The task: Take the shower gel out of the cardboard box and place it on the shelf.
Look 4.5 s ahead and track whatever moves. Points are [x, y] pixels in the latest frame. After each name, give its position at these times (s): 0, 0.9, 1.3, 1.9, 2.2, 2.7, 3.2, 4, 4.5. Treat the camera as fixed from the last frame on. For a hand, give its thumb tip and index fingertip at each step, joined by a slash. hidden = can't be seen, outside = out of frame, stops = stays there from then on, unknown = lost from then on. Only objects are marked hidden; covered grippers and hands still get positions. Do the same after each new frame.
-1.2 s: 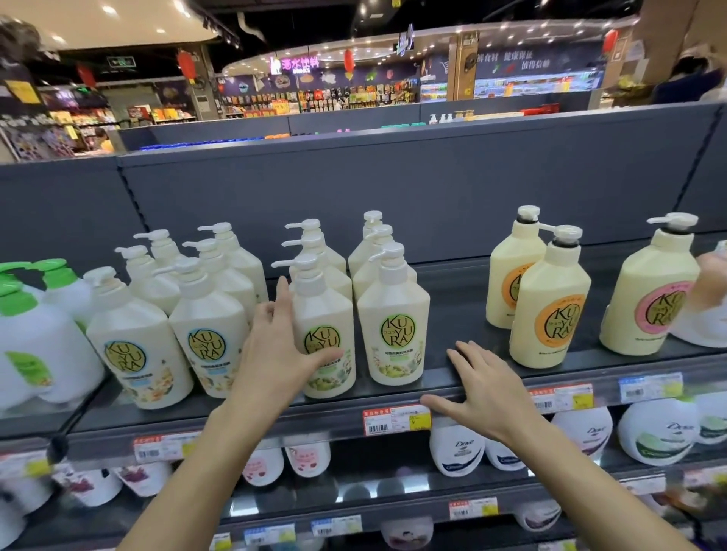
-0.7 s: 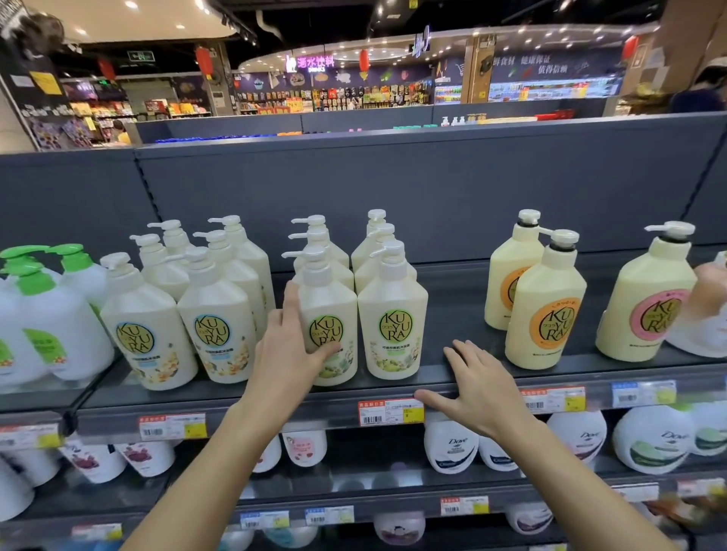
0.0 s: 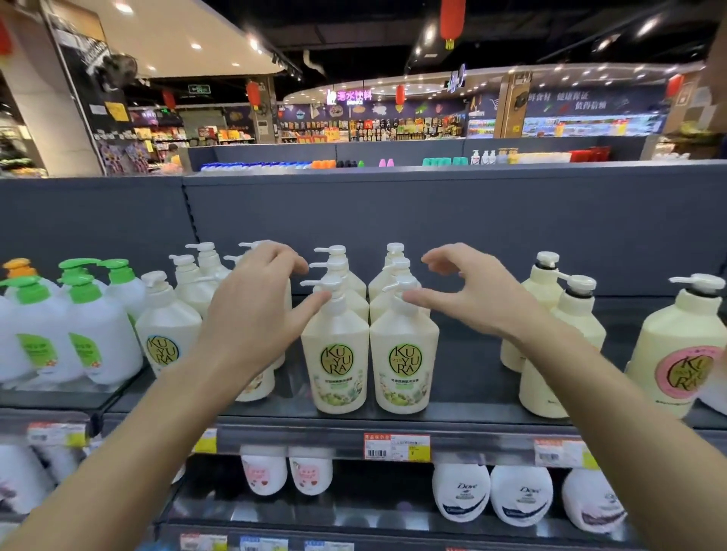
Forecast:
left hand: [327, 291]/[304, 270] [340, 324]/[343, 280] [345, 297]/[345, 250] [334, 248]/[335, 231] [342, 258]/[342, 241] [340, 280]/[348, 266] [352, 250]/[350, 231] [349, 266]/[350, 257] [347, 267]/[356, 250]
right hand: [403, 296]/[419, 263] [387, 326]/[388, 287] [385, 290]/[394, 260] [407, 290]/[397, 273] [400, 288]/[389, 276] [399, 292]/[387, 276] [405, 255]/[383, 238] [401, 263]/[387, 266] [399, 270]/[382, 258]

